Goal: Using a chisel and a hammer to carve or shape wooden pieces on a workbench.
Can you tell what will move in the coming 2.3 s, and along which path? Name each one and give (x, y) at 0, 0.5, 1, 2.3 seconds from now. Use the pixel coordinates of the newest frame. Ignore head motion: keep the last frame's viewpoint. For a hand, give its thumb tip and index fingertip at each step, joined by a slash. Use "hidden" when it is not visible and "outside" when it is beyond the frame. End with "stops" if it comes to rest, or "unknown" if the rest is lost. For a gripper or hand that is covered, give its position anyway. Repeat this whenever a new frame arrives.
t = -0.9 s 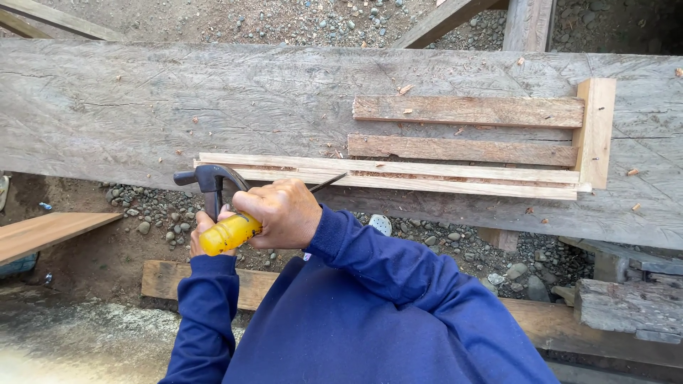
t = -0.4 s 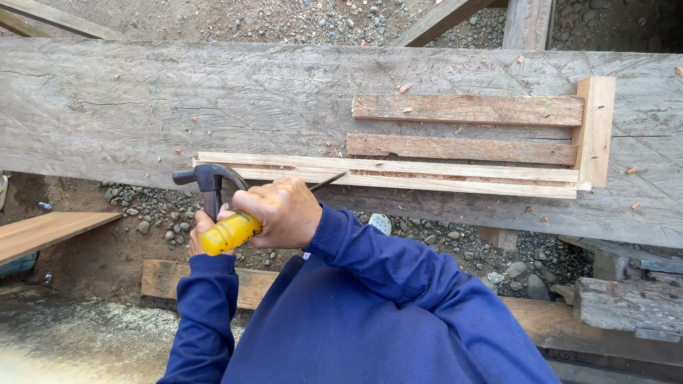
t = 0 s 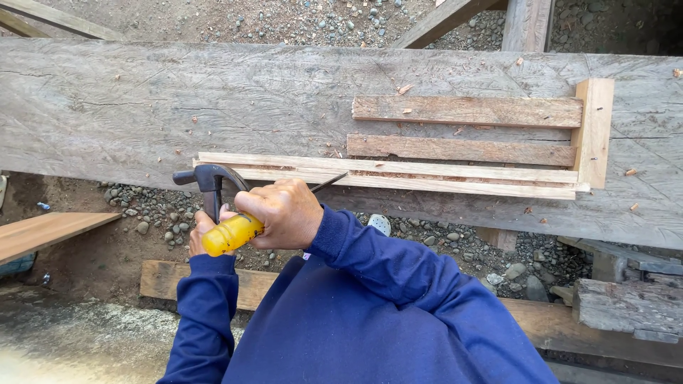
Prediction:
black claw hammer: (211, 192) (212, 192) (211, 189) (133, 215)
yellow-handled chisel: (249, 226) (251, 227) (248, 229) (312, 179)
left hand: (234, 210)/(214, 223) (236, 210)/(214, 223) (230, 207)/(214, 221) (161, 260)/(164, 251)
right hand: (246, 233)/(249, 213) (246, 232)/(251, 213) (248, 238)/(244, 216) (282, 207)/(293, 185)

